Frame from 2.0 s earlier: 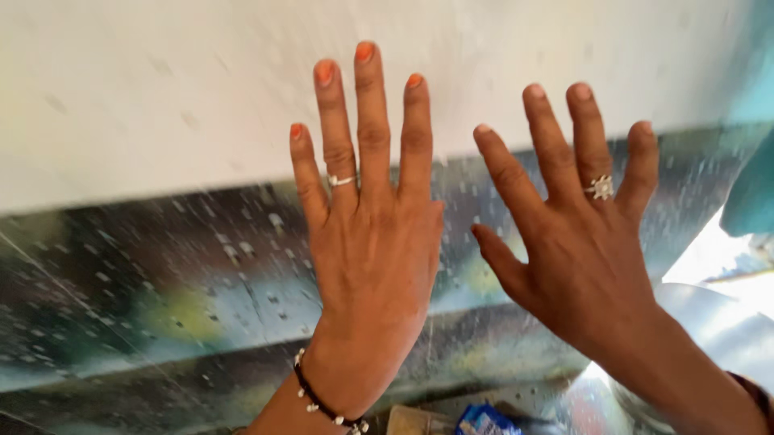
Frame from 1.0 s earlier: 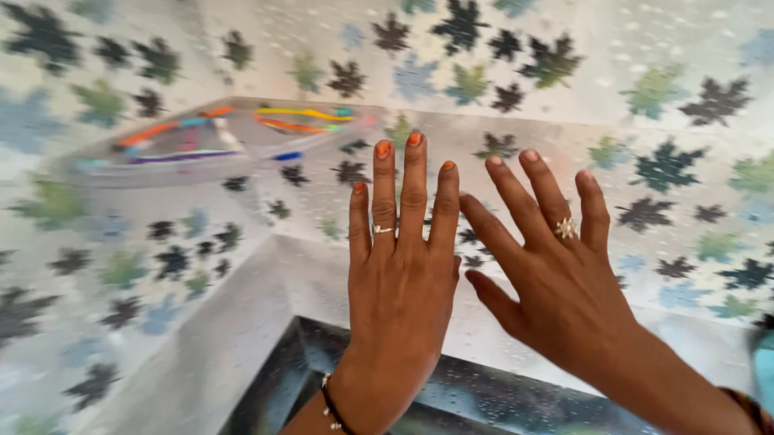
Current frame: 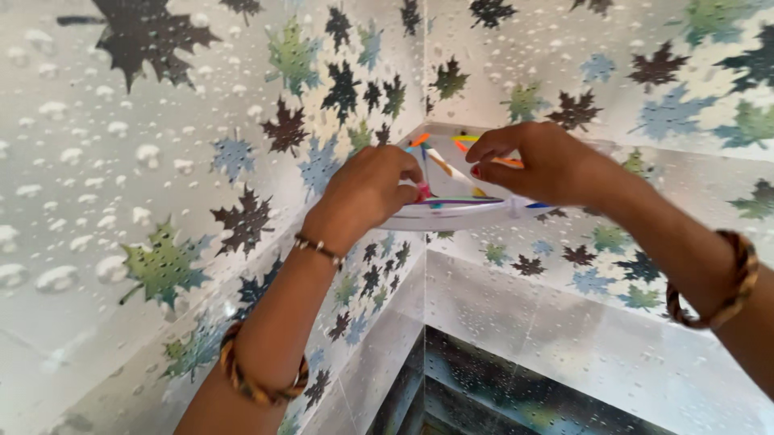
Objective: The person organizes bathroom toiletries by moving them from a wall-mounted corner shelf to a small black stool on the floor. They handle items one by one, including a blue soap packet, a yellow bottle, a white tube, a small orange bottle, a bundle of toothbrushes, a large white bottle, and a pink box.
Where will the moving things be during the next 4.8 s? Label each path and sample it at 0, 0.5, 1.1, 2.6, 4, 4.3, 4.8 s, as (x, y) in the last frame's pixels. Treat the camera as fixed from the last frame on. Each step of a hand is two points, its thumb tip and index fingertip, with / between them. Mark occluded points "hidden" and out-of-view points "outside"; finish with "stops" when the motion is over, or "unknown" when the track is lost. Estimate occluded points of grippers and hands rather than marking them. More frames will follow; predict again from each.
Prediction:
bundle of colorful toothbrushes: (445, 169) (438, 166) (437, 171) (448, 128) (449, 131) (458, 120) (453, 107)
left hand: (417, 196)/(417, 180) (417, 183)/(415, 173) (428, 191)/(407, 169) (453, 119)/(452, 121) (454, 122)/(450, 123) (452, 114)/(451, 116) (453, 96)/(452, 97)
right hand: (479, 172)/(472, 161) (464, 166)/(462, 153) (467, 186)/(446, 136) (497, 173)/(510, 151) (501, 134)/(501, 128) (468, 122)/(465, 120) (468, 103)/(461, 97)

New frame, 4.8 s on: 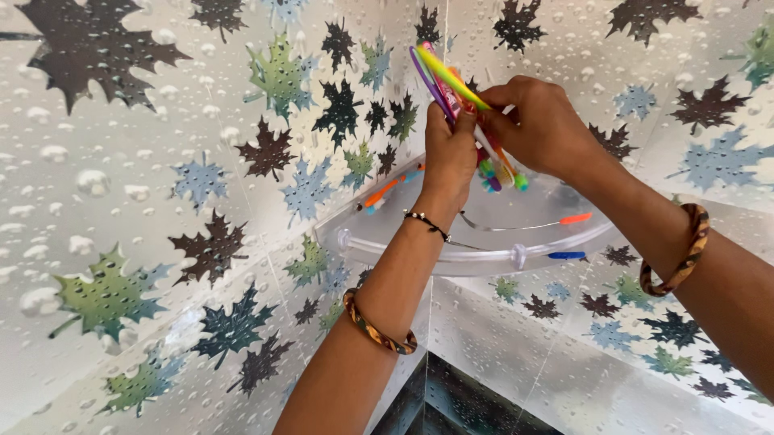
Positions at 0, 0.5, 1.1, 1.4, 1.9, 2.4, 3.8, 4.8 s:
bundle of colorful toothbrushes: (467, 117) (461, 122) (458, 122) (408, 77) (390, 76) (364, 55) (415, 94) (423, 97)
metal tongue cleaners with colored tips: (502, 230) (502, 230) (502, 230) (502, 230) (502, 230) (502, 230) (467, 237) (481, 128)
left hand: (469, 105)/(468, 105) (466, 107)/(462, 104) (471, 100)/(476, 101) (419, 75)/(413, 74) (404, 91)/(397, 88) (377, 60)/(367, 52) (426, 117)/(412, 94) (432, 123)/(423, 113)
right hand: (486, 114)/(478, 107) (485, 117)/(477, 108) (486, 126)/(473, 117) (467, 156)/(455, 147) (421, 192)/(416, 181) (441, 150)/(433, 141) (467, 243)/(504, 231) (484, 140)/(489, 150)

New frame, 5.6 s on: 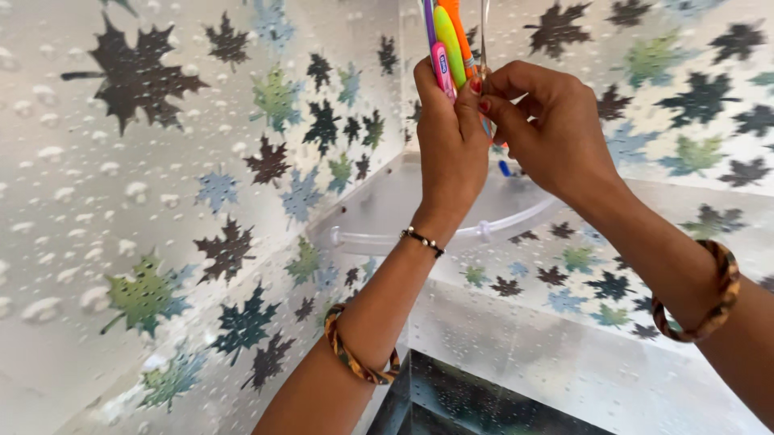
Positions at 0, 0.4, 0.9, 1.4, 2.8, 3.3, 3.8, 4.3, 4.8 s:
bundle of colorful toothbrushes: (453, 66) (704, 116) outside hidden outside outside outside outside outside
metal tongue cleaners with colored tips: (486, 82) (693, 133) outside outside outside outside outside outside outside
left hand: (465, 79)/(453, 57) (664, 139)/(648, 118) outside outside outside outside outside outside outside
right hand: (489, 102)/(483, 99) (702, 167)/(688, 159) outside outside outside outside outside outside outside

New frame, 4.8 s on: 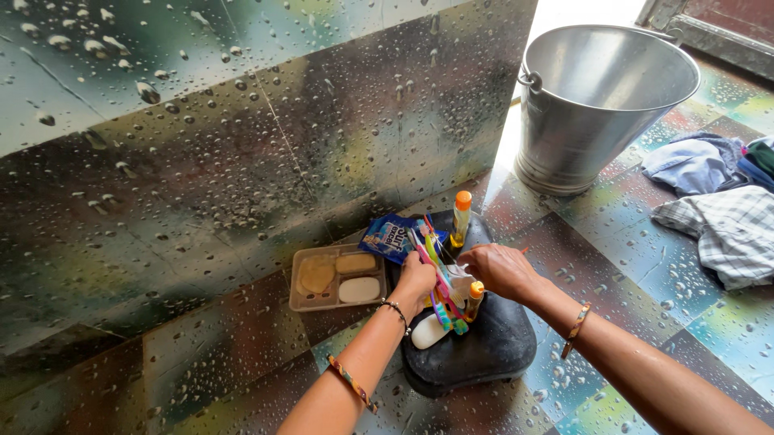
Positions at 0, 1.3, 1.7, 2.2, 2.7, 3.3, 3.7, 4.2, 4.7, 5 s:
bundle of colorful toothbrushes: (440, 278) (454, 235) stops
metal tongue cleaners with colored tips: (457, 261) (496, 235) stops
left hand: (429, 269)/(433, 257) (437, 152)/(411, 31) (425, 70)/outside unknown
right hand: (469, 269)/(462, 263) (462, 148)/(447, 68) (440, 86)/outside unknown

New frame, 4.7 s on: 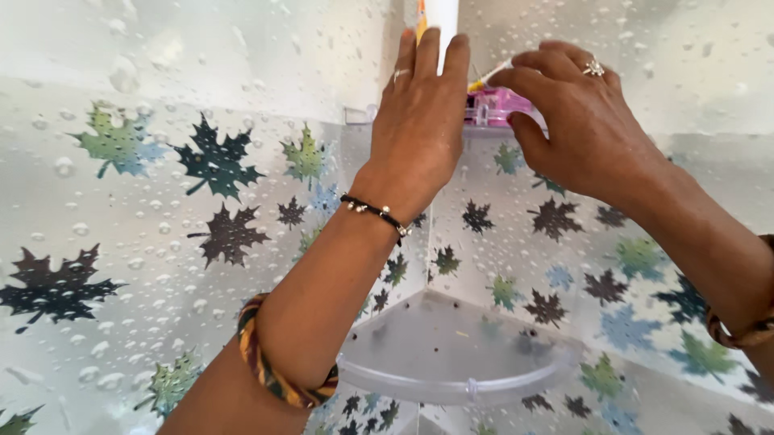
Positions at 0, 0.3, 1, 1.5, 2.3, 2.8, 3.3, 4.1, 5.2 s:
large white bottle with yellow cap: (438, 30) (438, 30) (438, 36) (536, 46) outside hidden outside outside outside
left hand: (438, 109)/(454, 37) (415, 102)/(413, 43) (430, 94)/(413, 56) (506, 13)/(498, 31) outside outside outside outside outside
right hand: (524, 120)/(497, 81) (488, 79)/(490, 46) (429, 71)/(468, 66) (529, 19)/(546, 13) outside unknown

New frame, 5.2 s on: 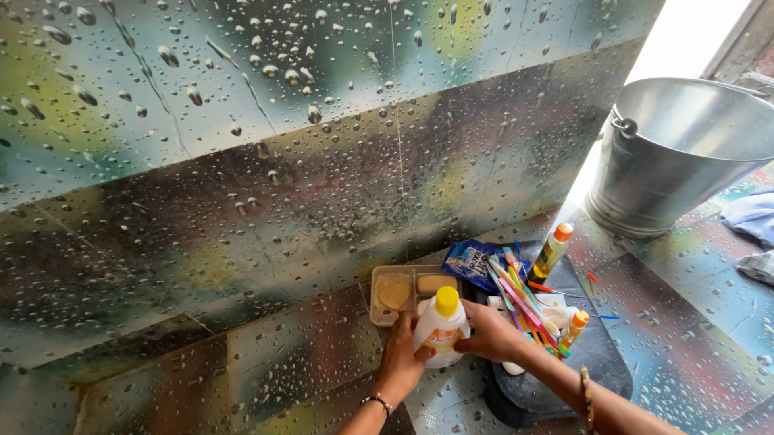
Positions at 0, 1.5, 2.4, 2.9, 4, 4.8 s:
large white bottle with yellow cap: (441, 329) (441, 292) hidden hidden hidden hidden
left hand: (433, 350)/(420, 320) (428, 112)/(440, 21) unknown
right hand: (457, 349)/(447, 314) (478, 141)/(467, 72) unknown

